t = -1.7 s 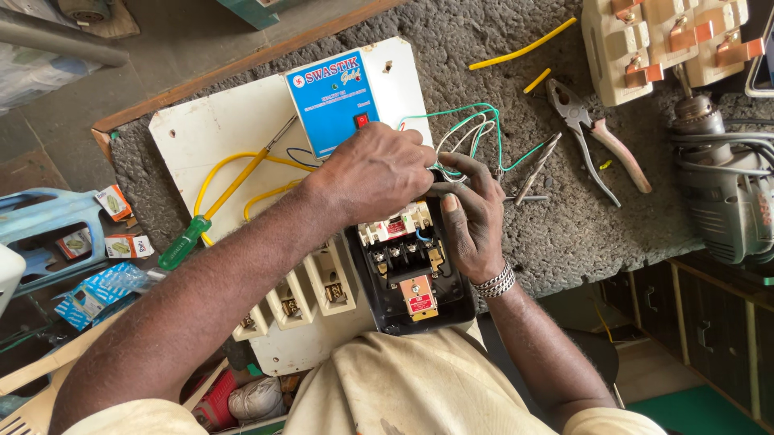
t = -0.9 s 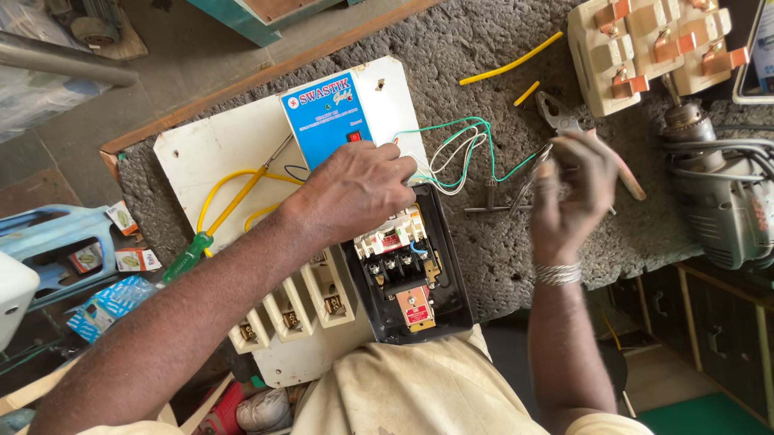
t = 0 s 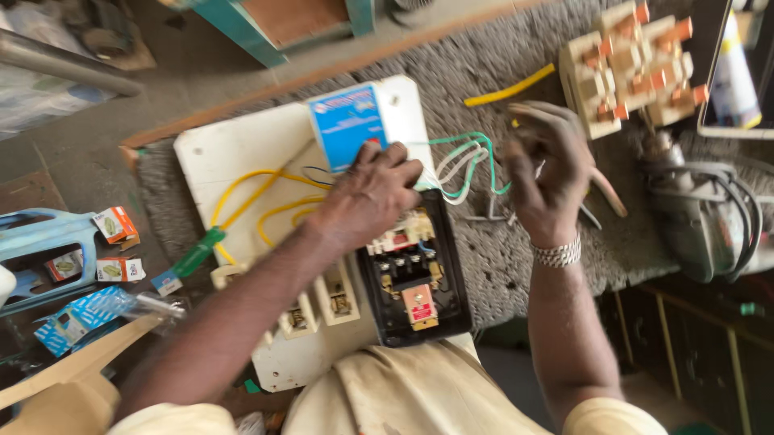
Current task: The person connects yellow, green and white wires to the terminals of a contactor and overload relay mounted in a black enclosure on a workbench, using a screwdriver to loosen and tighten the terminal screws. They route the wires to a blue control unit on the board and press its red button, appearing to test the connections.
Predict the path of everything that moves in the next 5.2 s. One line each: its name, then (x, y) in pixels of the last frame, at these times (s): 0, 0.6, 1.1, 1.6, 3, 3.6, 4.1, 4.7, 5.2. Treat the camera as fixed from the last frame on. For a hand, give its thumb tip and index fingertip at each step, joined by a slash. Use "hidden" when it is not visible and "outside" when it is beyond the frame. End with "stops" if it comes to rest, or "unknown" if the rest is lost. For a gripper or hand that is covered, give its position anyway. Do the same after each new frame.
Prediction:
screwdriver with green handle and yellow shaft: (230, 217) (238, 211) (690, 182) (556, 270) (492, 265) (484, 267) (470, 270) (524, 251) (485, 259)
left hand: (399, 200)/(394, 210) (452, 182)/(441, 163) (422, 181)/(428, 187) (425, 191)/(401, 207) (444, 189)/(436, 199) (445, 190)/(438, 196) (440, 191)/(435, 193) (448, 188)/(439, 193) (447, 191)/(438, 192)
right hand: (515, 144)/(517, 114) (250, 198)/(250, 194) (691, 145)/outside (573, 268)/(611, 258) (515, 265)/(523, 248) (514, 266)/(516, 254) (504, 266)/(507, 251) (611, 337)/(617, 240) (631, 329)/(581, 247)

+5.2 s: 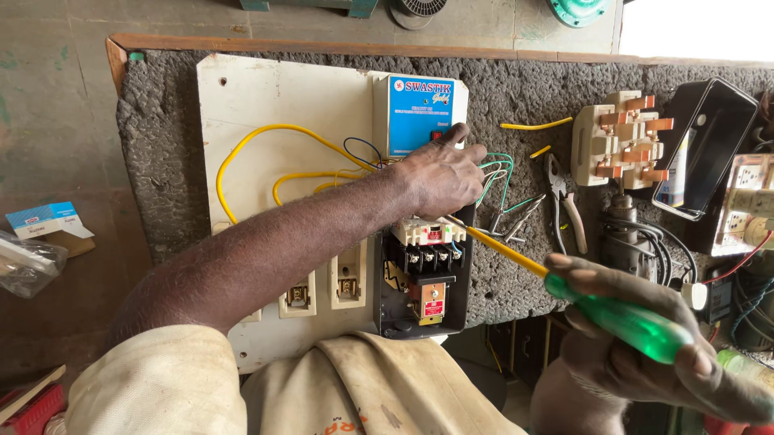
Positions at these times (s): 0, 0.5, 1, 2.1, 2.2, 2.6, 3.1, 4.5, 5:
screwdriver with green handle and yellow shaft: (539, 271) (540, 266) (543, 267) (549, 284) (549, 283) (546, 284) (555, 284) (544, 270) (548, 275)
left hand: (457, 199)/(446, 198) (461, 194)/(450, 194) (446, 191)/(438, 198) (450, 199)/(460, 201) (452, 198)/(462, 201) (452, 198)/(463, 198) (451, 196)/(461, 197) (458, 200)/(465, 207) (461, 207)/(468, 210)
right hand: (651, 345)/(612, 276) (667, 348)/(616, 279) (605, 334)/(569, 287) (597, 351)/(558, 284) (598, 351)/(556, 286) (595, 349)/(551, 287) (605, 356)/(559, 289) (584, 328)/(579, 276) (592, 330)/(568, 289)

